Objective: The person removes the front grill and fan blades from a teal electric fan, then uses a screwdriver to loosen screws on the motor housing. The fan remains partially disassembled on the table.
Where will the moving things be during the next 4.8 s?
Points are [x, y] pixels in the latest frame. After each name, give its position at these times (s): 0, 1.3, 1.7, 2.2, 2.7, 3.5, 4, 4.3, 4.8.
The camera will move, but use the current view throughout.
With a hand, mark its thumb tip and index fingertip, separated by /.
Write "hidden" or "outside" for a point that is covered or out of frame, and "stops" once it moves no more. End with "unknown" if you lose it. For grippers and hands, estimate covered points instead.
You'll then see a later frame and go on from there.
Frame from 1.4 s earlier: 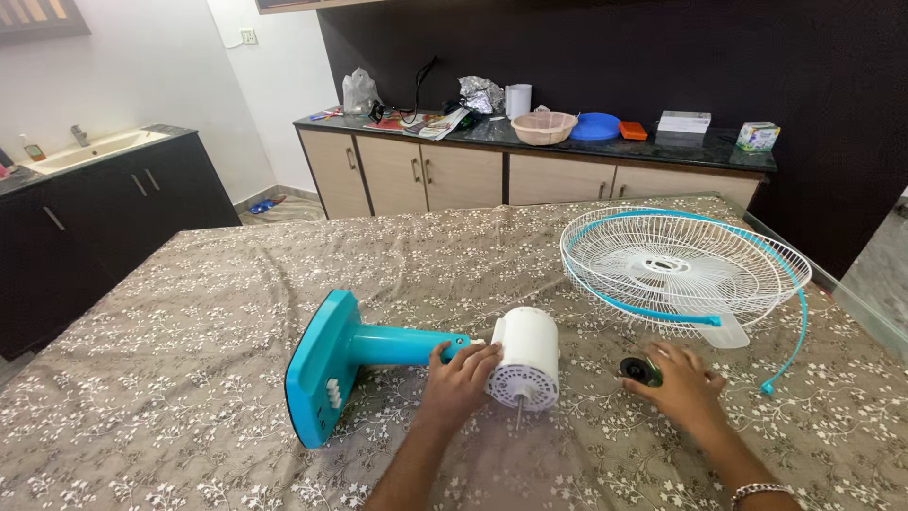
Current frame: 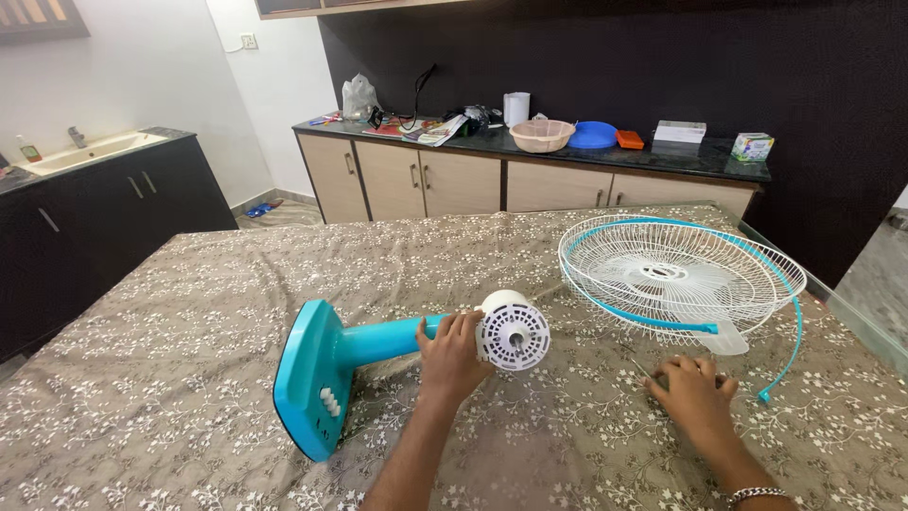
green-handled screwdriver: hidden [579, 376] [581, 365] [583, 370] [589, 368] [581, 387] [575, 386] [568, 387] [565, 359]
left hand: [492, 366]/[479, 315] [497, 378]/[490, 340] [498, 374]/[476, 343] [519, 389]/[486, 333] [522, 387]/[489, 339] [534, 388]/[514, 345] stops
right hand: [646, 386]/[657, 378] [567, 377]/[568, 378] [542, 385]/[563, 363] [552, 394]/[566, 372] [581, 371]/[564, 365] [565, 387]/[563, 375] [561, 388]/[559, 373] [558, 392]/[552, 373] [567, 371]/[564, 350]

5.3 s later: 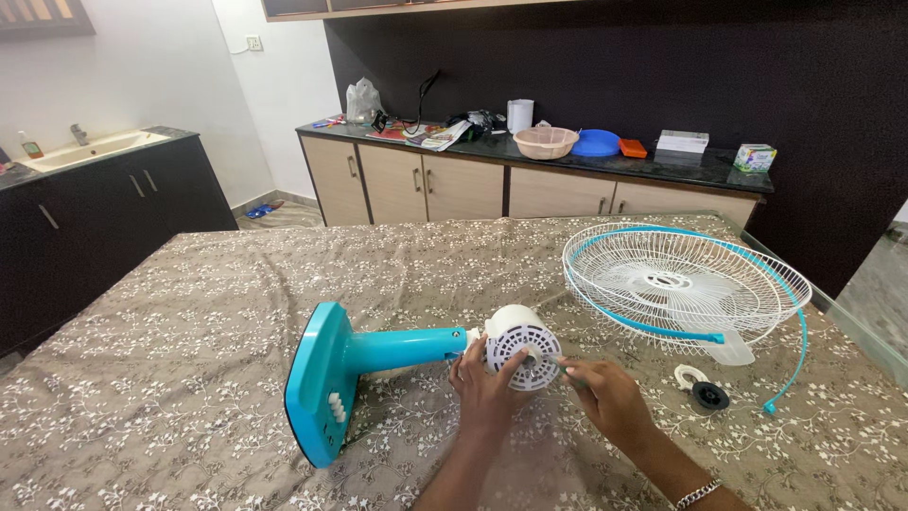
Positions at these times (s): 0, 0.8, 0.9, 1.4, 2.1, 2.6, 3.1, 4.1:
right hand: [568, 387]/[573, 369] [557, 389]/[560, 369] [560, 391]/[558, 372] [550, 388]/[543, 379] [548, 405]/[542, 390] [556, 391]/[551, 377] [562, 395]/[552, 385] [551, 403]/[549, 383]

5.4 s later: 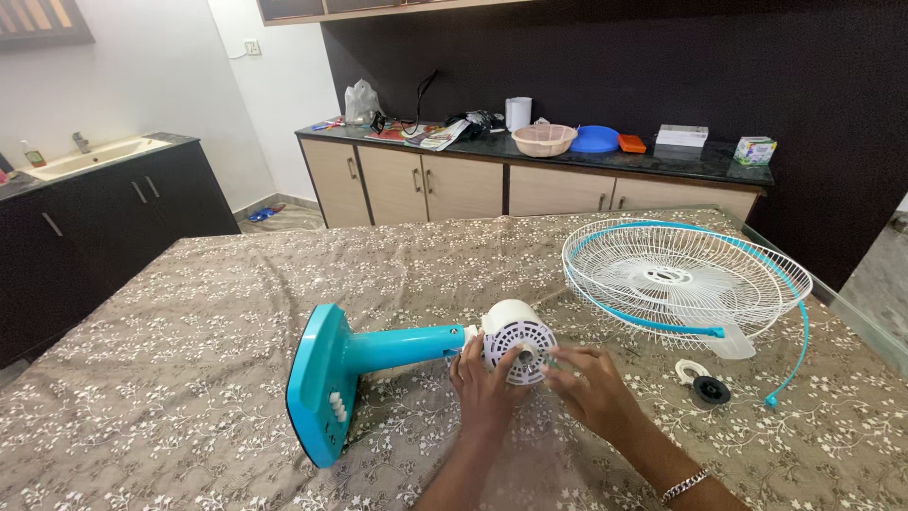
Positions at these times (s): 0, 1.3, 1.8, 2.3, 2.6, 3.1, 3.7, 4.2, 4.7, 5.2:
green-handled screwdriver: hidden hidden [576, 397] [565, 392] [573, 397] [572, 390] [569, 382] [563, 377] [579, 347] [580, 356]
left hand: [533, 387]/[517, 346] [532, 387]/[514, 346] [535, 387]/[503, 349] [540, 388]/[503, 354] [537, 384]/[501, 356] [527, 376]/[504, 355] [532, 383]/[505, 353] [521, 380]/[484, 335] [514, 376]/[500, 336] [518, 376]/[503, 339]
right hand: [551, 389]/[550, 372] [562, 377]/[556, 366] [568, 403]/[566, 391] [564, 396]/[557, 389] [563, 402]/[559, 389] [566, 398]/[561, 387] [579, 369]/[559, 381] [574, 364]/[559, 355] [576, 356]/[573, 349] [577, 362]/[580, 355]

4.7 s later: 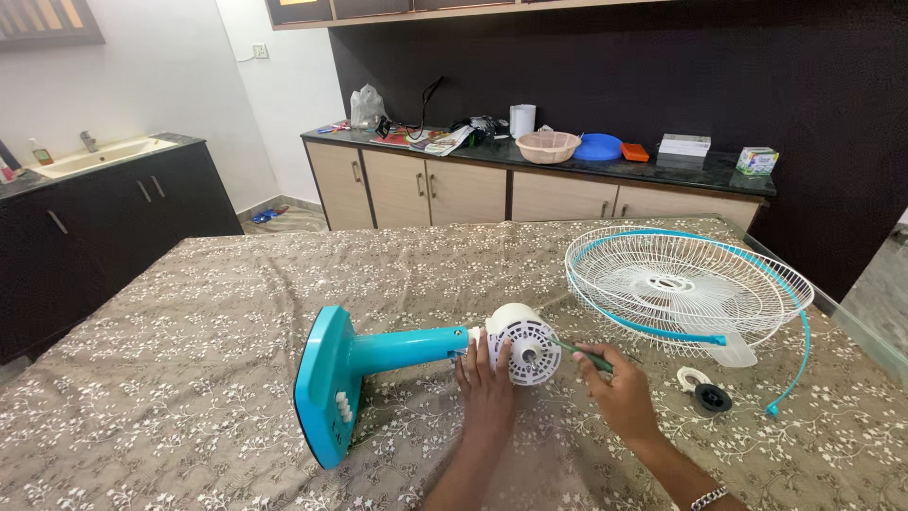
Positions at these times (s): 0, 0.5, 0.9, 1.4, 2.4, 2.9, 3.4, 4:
left hand: [516, 381]/[503, 341] [520, 381]/[506, 344] [528, 385]/[507, 343] [528, 389]/[511, 344] [529, 388]/[522, 346] stops
right hand: [579, 362]/[576, 355] [579, 368]/[582, 361] [580, 372]/[584, 363] [579, 361]/[582, 360] [580, 352]/[586, 369] [571, 360]/[564, 376] [577, 350]/[578, 351] [574, 377]/[574, 361]

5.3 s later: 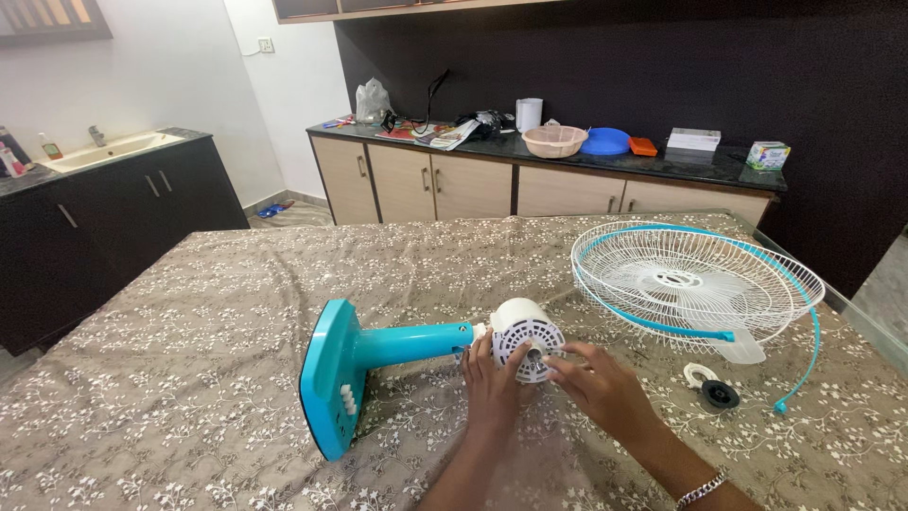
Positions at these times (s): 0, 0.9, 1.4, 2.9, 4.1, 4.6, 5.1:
left hand: [535, 386]/[525, 343] [535, 386]/[524, 344] [536, 384]/[524, 344] [534, 389]/[515, 339] [533, 377]/[500, 303] [537, 376]/[509, 298] [539, 381]/[513, 298]
right hand: [556, 380]/[552, 363] [560, 386]/[550, 376] [557, 391]/[548, 381] [574, 378]/[570, 358] [555, 369]/[566, 353] [557, 364]/[569, 347] [551, 361]/[563, 342]

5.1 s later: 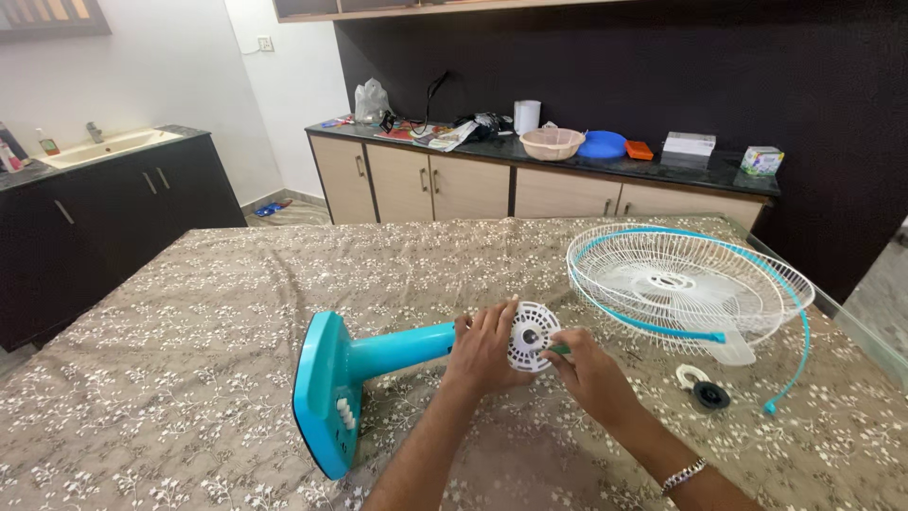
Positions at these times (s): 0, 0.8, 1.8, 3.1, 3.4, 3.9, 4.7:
green-handled screwdriver: [556, 348] [561, 352] [543, 352] [558, 350] [555, 345] [529, 351] hidden
right hand: [547, 361]/[559, 343] [551, 361]/[563, 349] [533, 364]/[532, 338] [550, 359]/[557, 348] [542, 357]/[550, 342] [529, 363]/[521, 346] [536, 372]/[529, 358]

